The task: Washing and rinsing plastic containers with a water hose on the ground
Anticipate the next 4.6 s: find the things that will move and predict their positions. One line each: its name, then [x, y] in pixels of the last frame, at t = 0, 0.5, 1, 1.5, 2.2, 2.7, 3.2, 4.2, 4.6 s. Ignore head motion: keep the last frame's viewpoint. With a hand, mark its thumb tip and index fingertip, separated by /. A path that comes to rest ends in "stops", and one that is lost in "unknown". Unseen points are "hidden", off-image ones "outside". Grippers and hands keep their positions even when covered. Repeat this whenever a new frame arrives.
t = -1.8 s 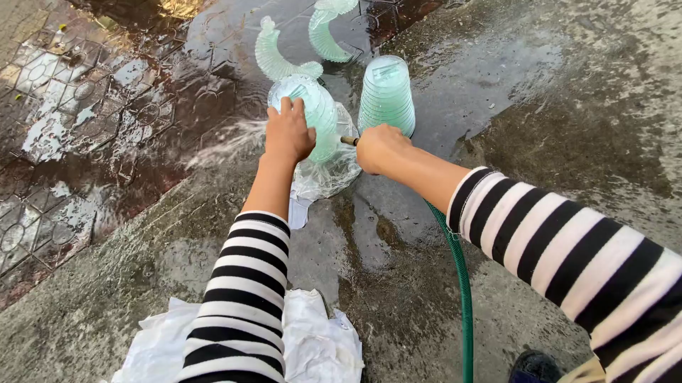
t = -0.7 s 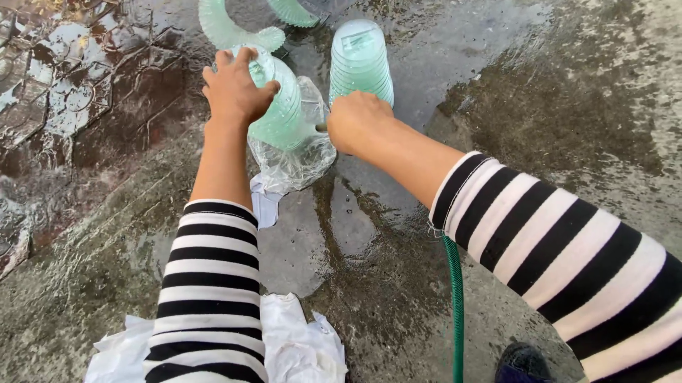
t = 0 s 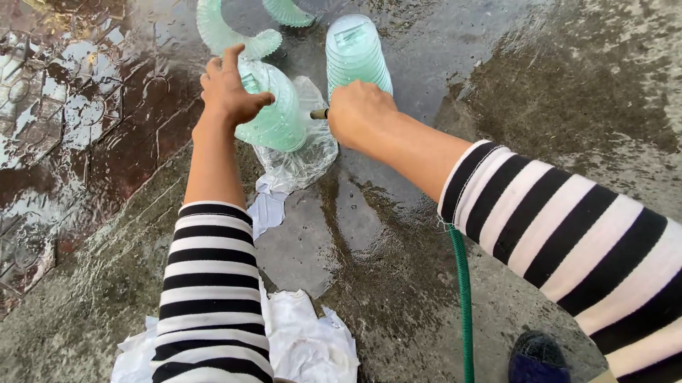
green hose with brass nozzle: [320, 114] [314, 116] [319, 116] [326, 109] [344, 80] [330, 82] [308, 86] [320, 80] [313, 74]
rounded ribbed pale green container: [270, 109] [275, 107] [268, 105] [272, 99] [283, 89] [275, 90] [265, 84] [257, 88] [266, 93]
left hand: [272, 96]/[242, 48] [272, 78]/[242, 52] [264, 97]/[254, 54] [270, 94]/[252, 38] [284, 89]/[276, 45] [285, 77]/[267, 42] [281, 71]/[244, 28] [262, 88]/[237, 25] [273, 75]/[236, 33]
right hand: [351, 119]/[347, 117] [346, 121]/[342, 121] [351, 122]/[345, 117] [359, 123]/[356, 119] [374, 84]/[382, 100] [359, 91]/[368, 97] [334, 79]/[342, 88] [354, 80]/[353, 86] [347, 76]/[348, 81]

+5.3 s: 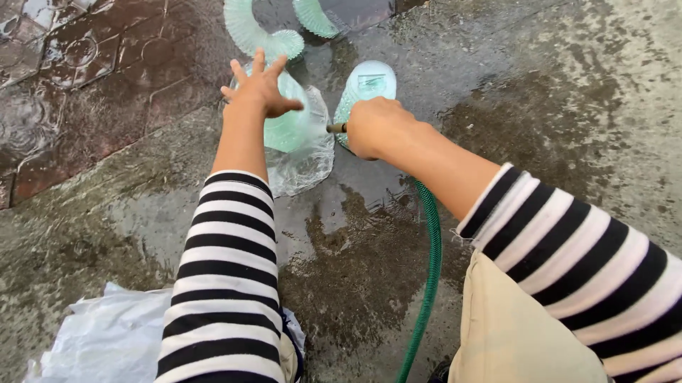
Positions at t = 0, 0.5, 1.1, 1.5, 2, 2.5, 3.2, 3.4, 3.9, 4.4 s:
green hose with brass nozzle: [338, 128] [343, 125] [341, 126] [319, 89] [335, 113] [329, 126] [339, 158] [344, 168] [331, 155] [321, 140]
left hand: [302, 108]/[284, 57] [294, 96]/[272, 52] [296, 97]/[275, 51] [300, 100]/[275, 55] [297, 96]/[272, 52] [298, 96]/[274, 53] [297, 95]/[274, 52] [294, 95]/[271, 52] [292, 102]/[268, 54] [292, 106]/[268, 55]
right hand: [371, 140]/[367, 136] [373, 138]/[370, 133] [374, 139]/[371, 136] [344, 102]/[352, 112] [356, 123]/[365, 140] [349, 139]/[356, 143] [351, 171]/[361, 179] [357, 179]/[365, 190] [344, 164]/[351, 171] [333, 155]/[344, 160]

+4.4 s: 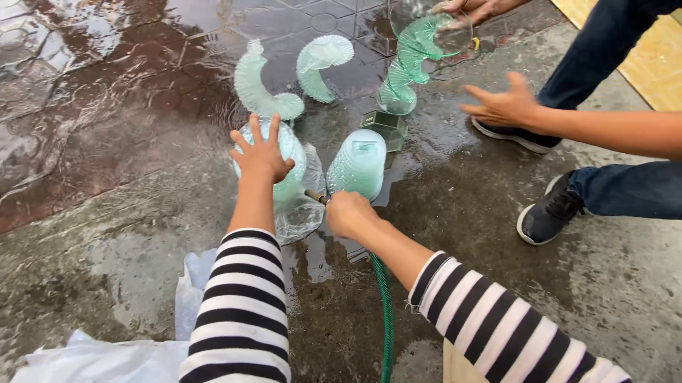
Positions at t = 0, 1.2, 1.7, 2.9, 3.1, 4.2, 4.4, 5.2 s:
green hose with brass nozzle: [317, 197] [322, 198] [331, 212] [316, 245] [310, 238] [325, 255] [321, 260] [308, 258]
rounded ribbed pale green container: [280, 166] [282, 163] [282, 164] [284, 173] [281, 162] [309, 193] [316, 193] [386, 211]
left hand: [291, 163]/[273, 118] [292, 163]/[270, 118] [297, 162]/[267, 115] [298, 175]/[282, 129] [292, 155]/[269, 101] [327, 192]/[306, 130] [335, 192]/[318, 128] [414, 214]/[400, 136]
right hand: [327, 212]/[337, 217] [338, 213]/[344, 216] [344, 221]/[349, 220] [327, 260]/[330, 269] [319, 254]/[319, 268] [335, 269]/[337, 281] [333, 268]/[334, 281] [314, 257]/[323, 273]

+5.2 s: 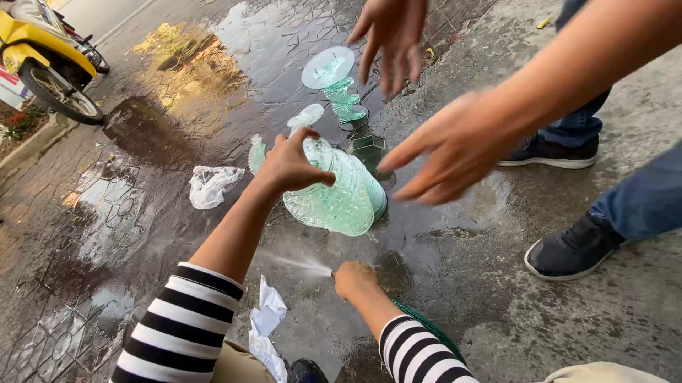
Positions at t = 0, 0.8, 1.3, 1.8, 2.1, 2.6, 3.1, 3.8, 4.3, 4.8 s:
green hose with brass nozzle: [334, 274] [334, 266] [339, 250] [335, 255] [359, 247] [380, 205] [366, 196] [340, 221] [366, 211] [357, 212]
rounded ribbed pale green container: [328, 191] [377, 129] hidden hidden hidden hidden hidden hidden hidden hidden
tapered ribbed pale green container: [374, 195] [374, 195] [374, 195] [374, 195] [367, 189] [361, 191] [320, 202] [275, 259] [315, 237] [319, 231]
left hand: [342, 183]/[317, 137] [404, 119]/[359, 38] [206, 219]/[201, 213] [308, 171]/[307, 151] [358, 188]/[360, 151] [361, 191]/[354, 155] [325, 203]/[311, 172] [278, 257]/[256, 226] [313, 239]/[297, 207] [321, 233]/[306, 199]
right hand: [338, 272]/[351, 284] [344, 273]/[351, 270] [347, 251]/[357, 263] [341, 258]/[348, 266] [367, 252]/[376, 257] [390, 207]/[404, 219] [381, 200]/[399, 218] [353, 216]/[362, 232] [382, 207]/[397, 222] [373, 212]/[385, 224]

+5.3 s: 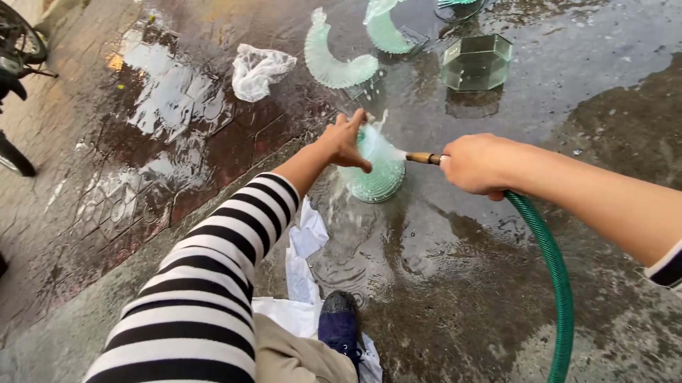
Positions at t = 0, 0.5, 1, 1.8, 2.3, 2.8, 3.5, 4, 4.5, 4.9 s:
green hose with brass nozzle: [424, 157] [414, 155] [427, 160] [423, 193] [408, 183] [368, 166] [381, 176] [395, 187] [398, 193] [406, 197]
tapered ribbed pale green container: [373, 166] [370, 165] [361, 155] [361, 155] [361, 155] [361, 155] [362, 155] [363, 156] stops
left hand: [372, 174]/[364, 119] [366, 167]/[352, 120] [373, 172]/[373, 138] [402, 214]/[400, 213] [363, 211]/[358, 198] [329, 192]/[323, 187] [350, 155]/[351, 119] [355, 147]/[355, 115] [365, 138]/[363, 103] [370, 137]/[358, 109]
right hand: [448, 159]/[455, 178] [439, 160]/[444, 170] [451, 173]/[458, 173] [442, 209]/[462, 213] [422, 195]/[427, 205] [377, 182]/[382, 187] [394, 189]/[394, 194] [411, 197]/[408, 204] [416, 201]/[408, 212] [425, 206]/[416, 215]

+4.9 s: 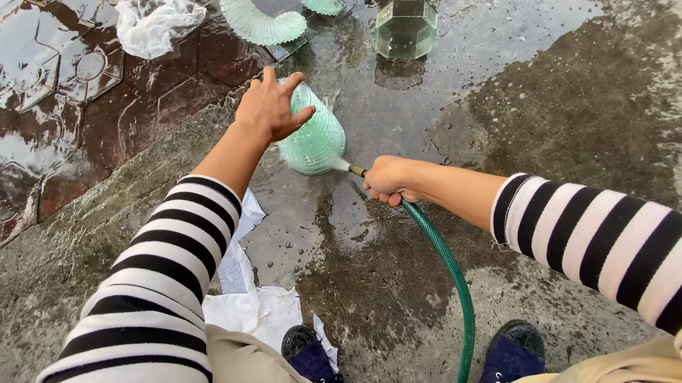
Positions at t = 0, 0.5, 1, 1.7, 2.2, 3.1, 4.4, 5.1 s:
green hose with brass nozzle: [358, 171] [346, 137] [363, 164] [370, 161] [361, 166] [385, 162] [366, 170] [378, 161]
left hand: [317, 107]/[300, 75] [325, 90]/[293, 74] [314, 142]/[309, 69] [329, 134]/[308, 81] [330, 120]/[296, 85] [328, 124]/[294, 93] [332, 120]/[294, 73] [312, 148]/[318, 88]
right hand: [376, 179]/[368, 189] [367, 149]/[356, 158] [382, 173]/[374, 184] [389, 172]/[378, 181] [373, 180]/[372, 187] [398, 174]/[402, 188] [390, 182]/[382, 194] [403, 175]/[399, 188]

